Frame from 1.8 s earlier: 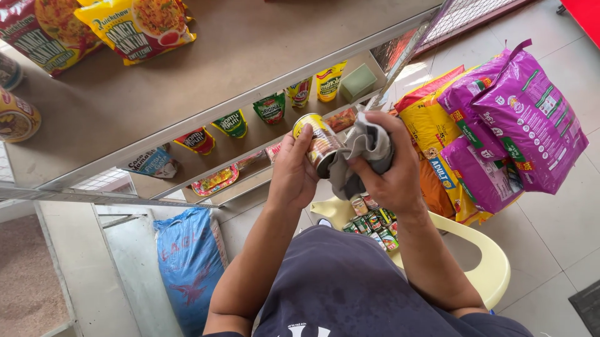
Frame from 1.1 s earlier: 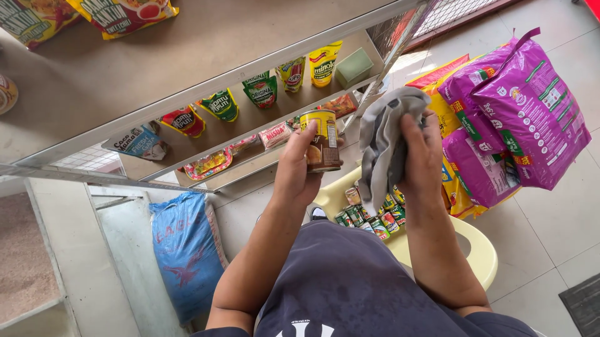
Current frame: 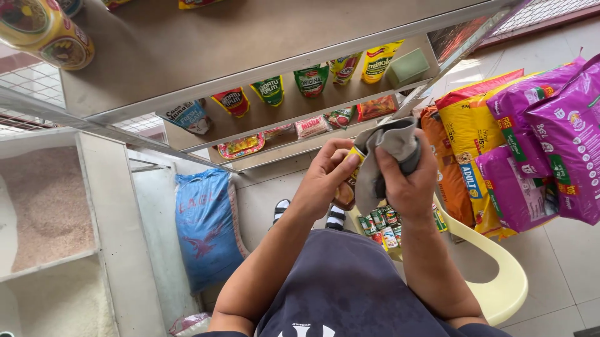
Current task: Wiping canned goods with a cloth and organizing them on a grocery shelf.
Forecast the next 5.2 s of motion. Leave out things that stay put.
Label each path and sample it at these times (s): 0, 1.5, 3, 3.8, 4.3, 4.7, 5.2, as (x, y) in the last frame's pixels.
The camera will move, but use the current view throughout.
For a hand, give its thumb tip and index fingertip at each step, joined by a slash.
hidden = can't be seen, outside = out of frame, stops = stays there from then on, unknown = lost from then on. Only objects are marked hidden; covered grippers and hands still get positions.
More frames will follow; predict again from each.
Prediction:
yellow and brown labeled can: (350, 176) (254, 157) (362, 135) (376, 133) (359, 163) (361, 139) (351, 150)
gray wiping cloth: (386, 159) (252, 178) (385, 143) (444, 137) (389, 151) (353, 177) (332, 188)
left hand: (353, 157)/(357, 148) (253, 148)/(266, 146) (359, 124)/(361, 125) (378, 119)/(383, 111) (365, 120)/(388, 129) (347, 115)/(367, 127) (333, 126)/(351, 132)
right hand: (383, 147)/(392, 149) (245, 200)/(256, 148) (357, 161)/(390, 125) (427, 151)/(439, 130) (373, 178)/(393, 143) (346, 206)/(341, 177) (331, 222)/(318, 194)

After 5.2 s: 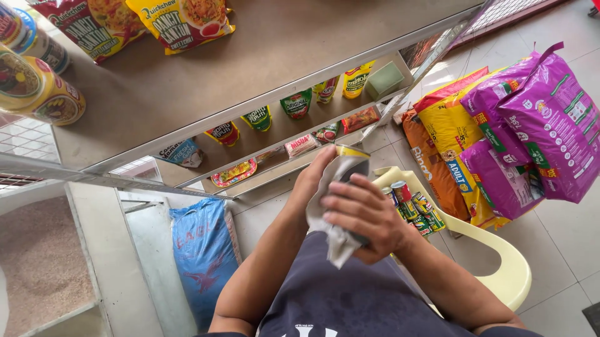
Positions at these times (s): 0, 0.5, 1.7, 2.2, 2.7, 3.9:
yellow and brown labeled can: (350, 167) hidden (286, 202) (280, 197) (304, 204) (389, 127)
gray wiping cloth: (339, 206) (322, 205) (264, 242) (259, 241) (323, 225) (414, 163)
left hand: (329, 146)/(346, 149) (304, 151)/(335, 168) (265, 179)/(294, 181) (265, 182)/(283, 181) (318, 229)/(321, 185) (378, 112)/(399, 120)
right hand: (343, 239)/(327, 214) (327, 241)/(308, 214) (256, 272)/(248, 243) (258, 274)/(246, 255) (335, 225)/(328, 203) (414, 178)/(409, 161)

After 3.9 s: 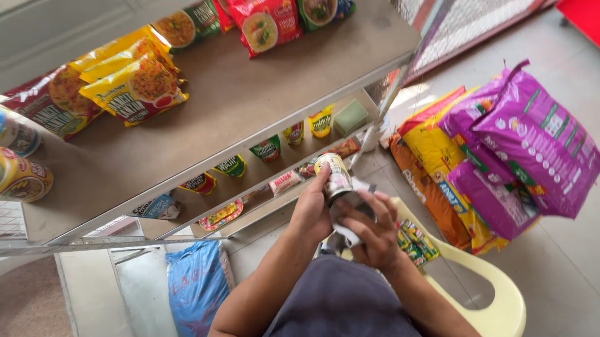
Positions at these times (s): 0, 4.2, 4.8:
yellow and brown labeled can: (335, 178) outside hidden
gray wiping cloth: (351, 217) hidden outside
left hand: (322, 165)/(344, 170) outside (296, 300)/(301, 274)
right hand: (352, 233)/(347, 216) (398, 216)/(391, 221) outside

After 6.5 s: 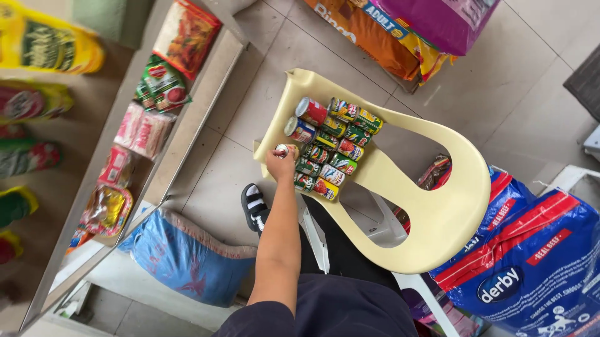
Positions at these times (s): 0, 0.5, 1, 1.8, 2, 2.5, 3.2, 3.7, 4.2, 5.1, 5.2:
small orange and pink can: (287, 152) (163, 283) outside outside outside outside outside outside outside outside outside
left hand: (291, 150)/(279, 154) (179, 251)/(177, 213) outside outside outside outside outside outside outside outside outside

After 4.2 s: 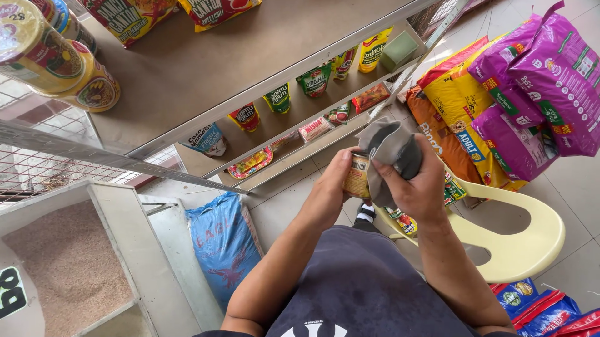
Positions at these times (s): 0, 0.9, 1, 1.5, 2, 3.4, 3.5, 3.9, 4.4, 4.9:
gray wiping cloth: (391, 157) (376, 171) (380, 168) (368, 167) (337, 169) (338, 183) (336, 181) (338, 189) (343, 185) (365, 168)
small orange and pink can: (358, 175) (358, 168) (362, 160) (349, 162) (357, 154) (354, 169) (358, 175) (355, 172) (363, 174) (387, 152)
left hand: (343, 154)/(365, 149) (352, 160)/(359, 139) (351, 163)/(357, 136) (327, 147)/(361, 146) (315, 146)/(341, 140) (337, 167)/(350, 155) (343, 168)/(349, 152) (331, 172)/(343, 158) (348, 181)/(351, 153) (355, 142)/(372, 136)
right hand: (373, 173)/(385, 150) (361, 183)/(380, 142) (360, 182)/(377, 142) (364, 170)/(368, 139) (349, 180)/(367, 129) (350, 194)/(360, 146) (350, 202)/(352, 154) (349, 204)/(362, 153) (355, 195)/(363, 153) (382, 181)/(394, 129)

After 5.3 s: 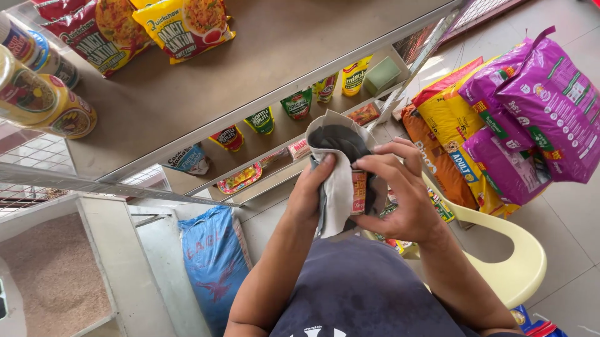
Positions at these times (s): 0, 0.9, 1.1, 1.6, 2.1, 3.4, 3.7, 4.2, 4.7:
gray wiping cloth: (336, 173) (368, 172) (353, 162) (359, 169) (351, 159) (363, 168) (343, 172) (362, 182) (348, 177)
small orange and pink can: (357, 190) (383, 140) (377, 166) (377, 145) (379, 152) (389, 170) (373, 177) (374, 163) (375, 173)
left hand: (331, 156)/(345, 150) (374, 153)/(373, 136) (361, 150)/(360, 137) (357, 142)/(362, 132) (341, 132)/(358, 130) (378, 166)/(370, 144) (352, 158)/(357, 145) (371, 173)/(369, 152) (356, 154)/(359, 147)
right hand: (353, 214)/(357, 168) (383, 164)/(392, 119) (374, 178)/(373, 136) (374, 163)/(379, 112) (371, 184)/(380, 125) (379, 182)/(380, 143) (367, 193)/(374, 148) (382, 182)/(378, 139) (371, 194)/(372, 147)

